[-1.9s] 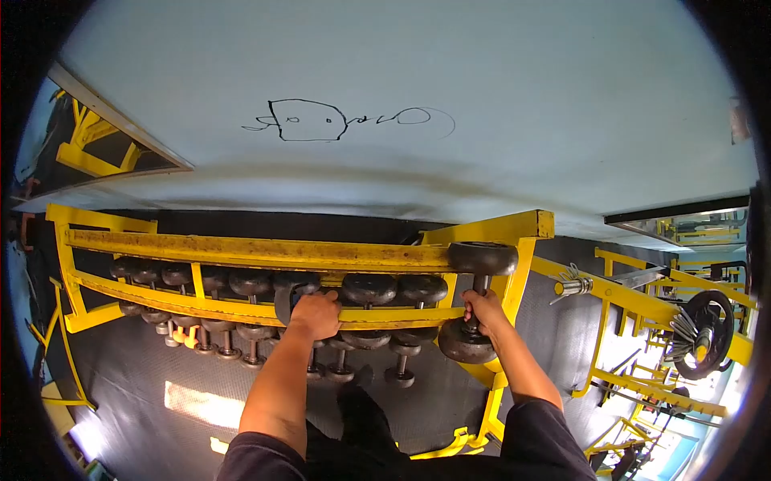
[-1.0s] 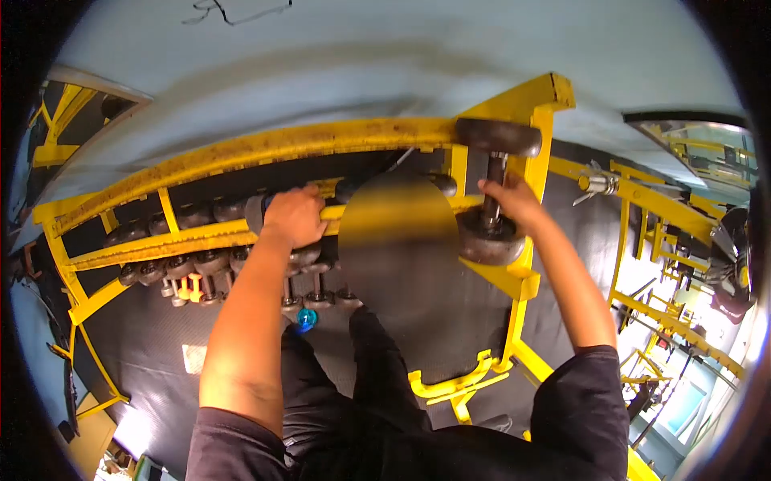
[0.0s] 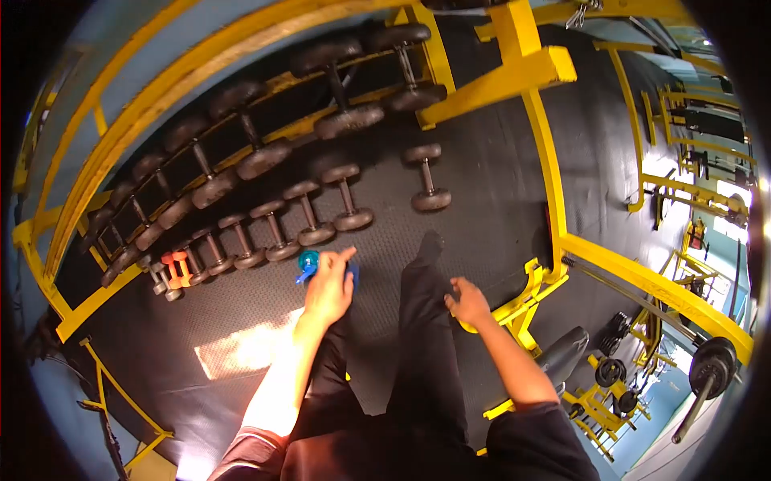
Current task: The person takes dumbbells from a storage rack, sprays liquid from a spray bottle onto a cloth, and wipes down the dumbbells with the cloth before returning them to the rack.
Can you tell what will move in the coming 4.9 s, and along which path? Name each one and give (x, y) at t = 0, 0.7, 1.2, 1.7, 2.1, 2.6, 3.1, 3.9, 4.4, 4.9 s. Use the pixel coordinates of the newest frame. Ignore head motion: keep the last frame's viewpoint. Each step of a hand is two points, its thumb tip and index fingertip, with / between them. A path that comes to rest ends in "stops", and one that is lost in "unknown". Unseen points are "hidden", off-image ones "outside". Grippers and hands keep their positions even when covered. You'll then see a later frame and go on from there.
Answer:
black round-plate dumbbell: (426, 177) (426, 176) (409, 218) (340, 297) (319, 311) (317, 311) (327, 316) stops
blue and gray cloth: (349, 277) (397, 205) (385, 256) (354, 327) (335, 339) hidden hidden (327, 339) (297, 345) (285, 340)
blue spray bottle: (308, 263) (308, 263) (308, 263) (308, 263) (308, 263) (308, 263) (308, 263) (372, 315) (378, 338) (376, 346)
left hand: (352, 276)/(349, 249) (421, 213)/(417, 199) (411, 251)/(402, 239) (347, 313)/(344, 310) (321, 313)/(320, 316) (317, 308)/(315, 316) (314, 309)/(316, 315) (313, 322)/(302, 322) (284, 348)/(282, 349) (288, 351)/(270, 346)
right hand: (447, 298)/(454, 282) (443, 206)/(438, 191) (432, 246)/(428, 233) (349, 299)/(347, 283) (310, 307)/(323, 297) (313, 304)/(325, 296) (317, 290)/(322, 287) (358, 320)/(351, 308) (362, 337)/(360, 330) (363, 341)/(362, 334)

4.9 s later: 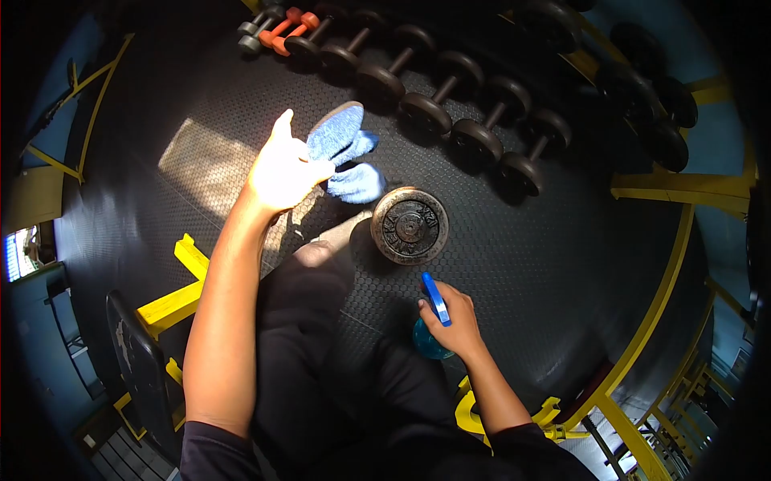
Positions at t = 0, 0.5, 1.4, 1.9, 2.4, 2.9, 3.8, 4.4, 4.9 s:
black round-plate dumbbell: (410, 225) (410, 225) (416, 218) (419, 214) (412, 218) (411, 218) (409, 219) (417, 227) (417, 210)
blue and gray cloth: (345, 150) (356, 150) (406, 224) (411, 228) (404, 236) (406, 223) (424, 246) (430, 270) (417, 268)
blue spray bottle: (434, 328) (478, 264) (487, 246) stops
left hand: (325, 168)/(309, 132) (361, 149)/(359, 137) (426, 302)/(432, 285) (361, 197)/(365, 173) (365, 197)/(372, 185) (357, 178)/(366, 159) (370, 176)/(375, 157) (403, 265)/(410, 192) (391, 244)/(438, 194)
right hand: (427, 302)/(429, 291) (490, 247)/(497, 255) (449, 244)/(449, 217) (359, 241)/(375, 212) (385, 268)/(390, 239) (412, 264)/(432, 235) (415, 265)/(404, 245) (435, 245)/(429, 242) (415, 246)/(437, 237)

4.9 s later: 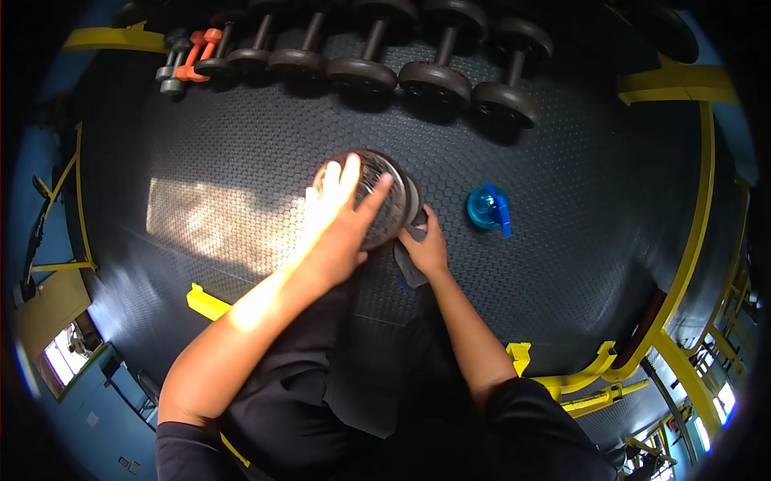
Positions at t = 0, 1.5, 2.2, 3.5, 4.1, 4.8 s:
black round-plate dumbbell: (373, 201) (317, 173) (335, 180) (318, 192) stops
blue and gray cloth: (412, 255) (390, 218) (371, 227) hidden (163, 188) (204, 157)
blue spray bottle: (488, 208) (488, 208) (488, 208) (389, 289) (383, 292) (477, 170)
left hand: (356, 252)/(386, 177) (332, 231)/(330, 199) (317, 202)/(308, 151) (204, 205)/(183, 157) (136, 172)/(116, 160) (189, 164)/(185, 149)
right hand: (401, 231)/(427, 210) (363, 213)/(362, 184) (367, 227)/(389, 202) (366, 270)/(367, 233) (356, 270)/(363, 240) (482, 176)/(494, 163)

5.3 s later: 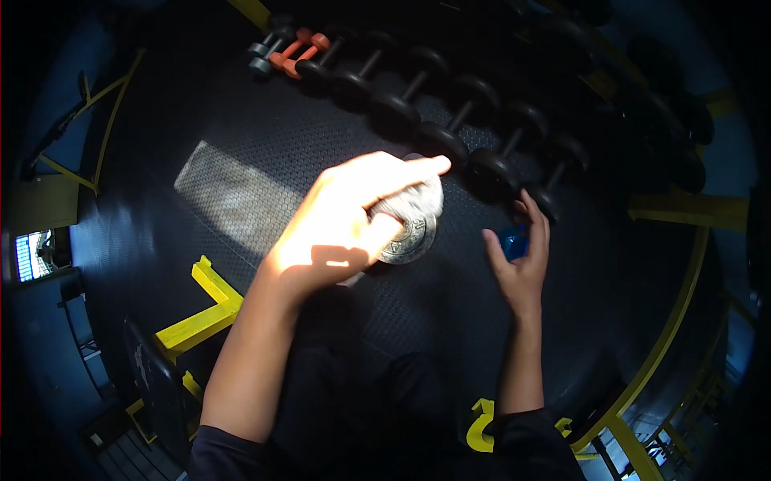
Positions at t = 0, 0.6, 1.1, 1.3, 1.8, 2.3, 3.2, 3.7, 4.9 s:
black round-plate dumbbell: (407, 231) (407, 231) (394, 220) (389, 216) (380, 213) (365, 209) (400, 221) (403, 221) (446, 275)
blue and gray cloth: (416, 195) (448, 279) (406, 225) (399, 242) (393, 218) (394, 214) (451, 235) (440, 235) (421, 244)
left hand: (402, 211)/(437, 175) (407, 315)/(428, 263) (363, 225)/(350, 204) (364, 224)/(355, 201) (340, 181)/(317, 182) (329, 191)/(347, 153) (394, 230)/(387, 192) (418, 273)/(412, 198) (394, 198)/(413, 231)
right hand: (486, 235)/(524, 193) (447, 269)/(475, 234) (366, 237)/(372, 213) (391, 283)/(388, 254) (352, 213)/(362, 201) (428, 204)/(435, 205) (448, 267)/(446, 244) (390, 224)/(388, 211) (397, 253)/(403, 237)

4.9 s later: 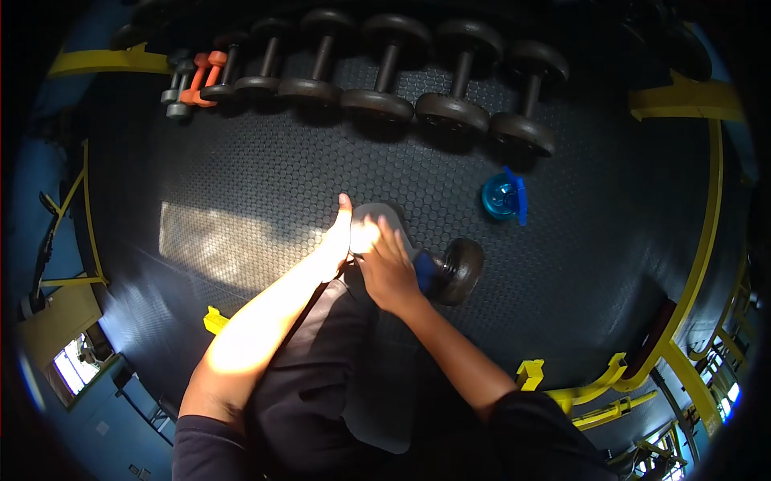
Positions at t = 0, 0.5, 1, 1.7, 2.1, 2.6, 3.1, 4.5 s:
black round-plate dumbbell: (429, 265) (424, 258) (423, 252) (431, 250) (436, 251) (433, 249) (434, 248) (421, 240)
blue and gray cloth: (388, 238) (387, 226) (470, 329) (448, 241) (425, 230) (401, 244) (389, 265) (423, 279)
left hand: (339, 196)/(378, 222) (347, 195)/(400, 224) (384, 233)/(380, 215) (376, 204)/(372, 211) (385, 192)/(386, 208) (393, 191)/(380, 207) (402, 199)/(380, 202) (399, 210)/(380, 208)
right hand: (363, 259)/(363, 237) (357, 251)/(373, 224) (462, 343)/(462, 326) (398, 234)/(405, 228) (410, 207)/(405, 199) (400, 252)/(403, 239) (404, 263)/(399, 251) (427, 306)/(432, 290)

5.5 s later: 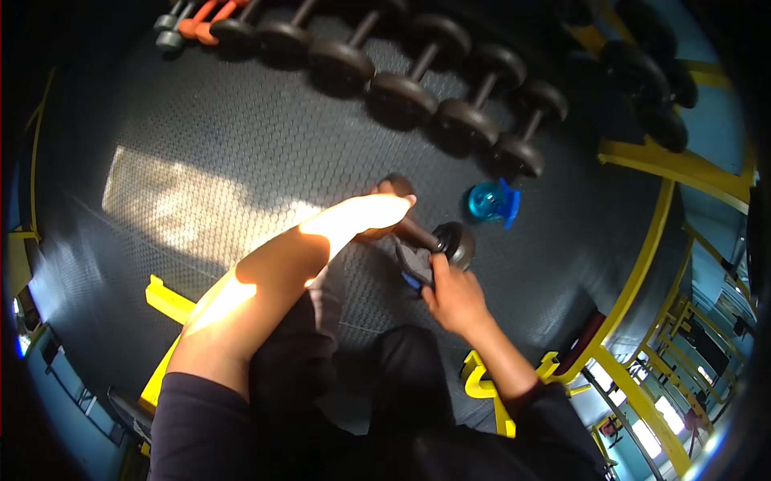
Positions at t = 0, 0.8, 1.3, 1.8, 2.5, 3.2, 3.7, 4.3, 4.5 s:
black round-plate dumbbell: (417, 233) (413, 225) (410, 236) (612, 255) hidden hidden hidden hidden hidden
blue and gray cloth: (413, 268) (338, 259) (352, 245) (460, 286) hidden hidden hidden (636, 380) (532, 307)
left hand: (408, 212)/(387, 226) (312, 244)/(335, 230) (329, 227)/(336, 224) (493, 298)/(444, 264) unknown
right hand: (428, 287)/(434, 267) (407, 234)/(423, 222) (393, 241)/(398, 235) (583, 255)/(594, 271) unknown

